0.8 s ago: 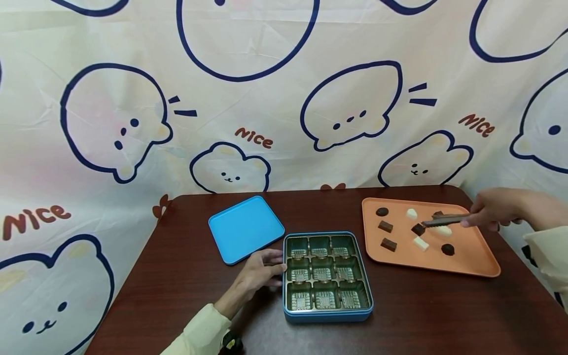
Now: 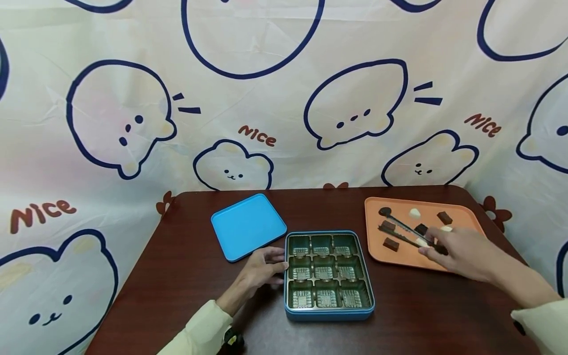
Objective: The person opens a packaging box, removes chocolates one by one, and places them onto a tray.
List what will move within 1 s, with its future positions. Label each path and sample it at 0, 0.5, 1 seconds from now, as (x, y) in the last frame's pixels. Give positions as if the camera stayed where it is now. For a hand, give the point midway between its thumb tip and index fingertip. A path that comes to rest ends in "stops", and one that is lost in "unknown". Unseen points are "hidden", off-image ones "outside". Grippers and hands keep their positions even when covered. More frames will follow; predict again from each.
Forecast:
metal tongs: (405, 232) (397, 263) hidden
right hand: (417, 248) (408, 281) unknown

